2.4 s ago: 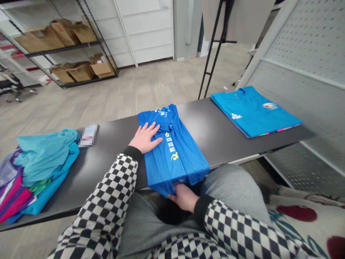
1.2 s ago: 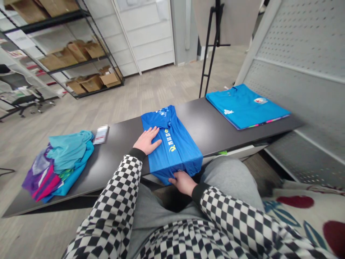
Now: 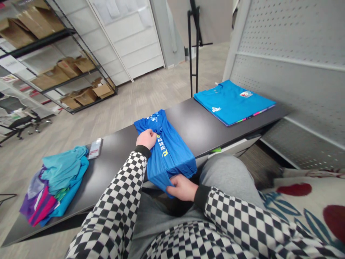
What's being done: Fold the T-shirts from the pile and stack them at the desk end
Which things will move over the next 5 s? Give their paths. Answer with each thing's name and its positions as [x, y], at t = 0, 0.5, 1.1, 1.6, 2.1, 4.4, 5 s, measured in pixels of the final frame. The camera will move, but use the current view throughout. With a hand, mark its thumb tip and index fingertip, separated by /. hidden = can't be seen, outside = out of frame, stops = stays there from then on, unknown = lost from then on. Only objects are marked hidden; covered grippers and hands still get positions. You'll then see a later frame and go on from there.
left hand: [154, 134]/[153, 138] [156, 132]/[154, 138] [150, 137]/[149, 135] [138, 139]/[141, 135] [155, 149]/[152, 137] [180, 175]/[180, 179] [183, 189]/[182, 192]
right hand: [168, 189]/[175, 193] [165, 194]/[167, 193] [166, 191]/[165, 191] [166, 193]/[167, 192] [167, 182]/[168, 186] unknown

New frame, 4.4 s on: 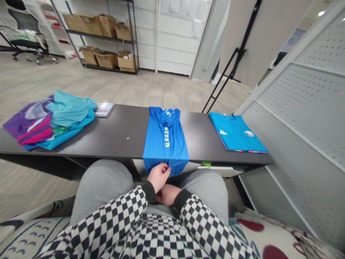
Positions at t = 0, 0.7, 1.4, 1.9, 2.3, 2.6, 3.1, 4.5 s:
left hand: [171, 168]/[169, 172] [168, 181]/[166, 183] [155, 159]/[158, 149] [150, 118]/[152, 118] [152, 112]/[153, 112] [151, 112]/[151, 113] [152, 111]/[151, 112] [172, 130]/[176, 120]

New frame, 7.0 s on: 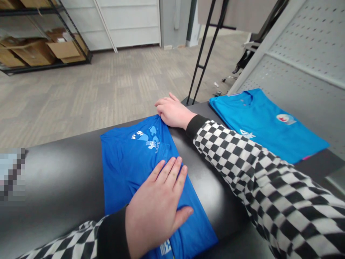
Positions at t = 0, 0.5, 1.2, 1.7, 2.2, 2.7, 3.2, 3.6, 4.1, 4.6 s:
royal blue printed T-shirt: [151, 183] [151, 185] [154, 189] [156, 191] [157, 189] [161, 188] [161, 188] [162, 187] [164, 186] [166, 185]
left hand: [193, 209]/[188, 171] [187, 191]/[181, 161] [180, 159]/[177, 137] [166, 149]/[163, 128] [158, 136]/[154, 123] [145, 132]/[138, 135] [160, 147]/[161, 128] [161, 145]/[160, 125] [162, 144]/[160, 125] [155, 131]/[158, 117]
right hand: [161, 113]/[158, 118] [161, 116]/[158, 120] [162, 115]/[156, 118] [159, 110]/[154, 108] [157, 109]/[158, 113] [156, 117]/[162, 120] [163, 104]/[163, 110] [167, 115]/[163, 119] [158, 110]/[155, 108] [160, 109]/[163, 112]

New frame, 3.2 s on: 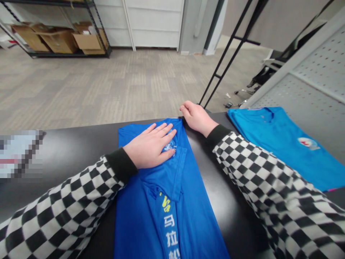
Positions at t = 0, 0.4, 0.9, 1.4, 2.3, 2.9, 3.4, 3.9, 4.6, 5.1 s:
left hand: [175, 151]/[176, 132] [175, 148]/[175, 129] [176, 148]/[176, 128] [173, 134]/[176, 120] [186, 178]/[191, 150] [190, 184]/[192, 154] [186, 179]/[193, 153] [122, 242]/[133, 208] outside/[126, 227] outside
right hand: [181, 108]/[179, 113] [183, 119]/[178, 122] [176, 113]/[172, 110] [176, 112]/[178, 115] [172, 110]/[177, 115] [172, 111]/[177, 117] [179, 107]/[180, 111] [217, 176]/[208, 167] [209, 214]/[200, 201] outside/[224, 248]

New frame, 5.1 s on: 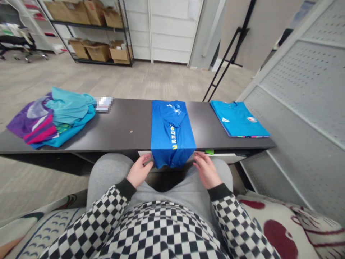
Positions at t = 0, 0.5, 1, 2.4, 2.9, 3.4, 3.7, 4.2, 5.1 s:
royal blue printed T-shirt: [172, 134] [173, 139] [172, 138] [172, 140] [172, 146] [173, 153] [173, 154] [173, 152] [174, 127]
left hand: [153, 162]/[151, 158] [160, 158]/[157, 160] [164, 172]/[161, 168] [166, 176]/[163, 167] [160, 177]/[158, 174] [157, 191]/[154, 186] [150, 211]/[160, 192] [146, 191]/[157, 186] [158, 117]/[160, 120]
right hand: [196, 157]/[197, 154] [187, 154]/[186, 153] [181, 172]/[180, 164] [175, 172]/[175, 163] [183, 174]/[184, 173] [192, 192]/[191, 185] [203, 206]/[195, 190] [198, 197]/[191, 193] [197, 124]/[191, 125]

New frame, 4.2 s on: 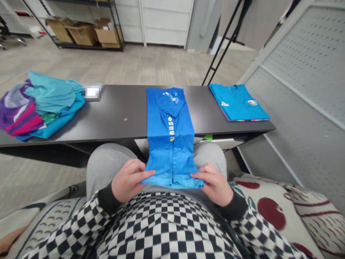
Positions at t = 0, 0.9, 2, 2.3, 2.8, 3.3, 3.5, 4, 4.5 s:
royal blue printed T-shirt: [171, 137] [171, 116] stops
left hand: [145, 177]/[155, 172] [153, 99]/[156, 103] [150, 91]/[151, 86] [151, 90]/[151, 85] [150, 90]/[151, 87] [170, 108]/[168, 96] [169, 110]/[166, 96] [168, 100]/[169, 91] [186, 131]/[192, 121]
right hand: [197, 180]/[190, 177] [196, 106]/[189, 108] [180, 90]/[180, 87] [182, 88]/[180, 87] [182, 91]/[180, 91] [167, 102]/[166, 94] [165, 104]/[166, 94] [165, 105]/[166, 94] [174, 89]/[170, 84]

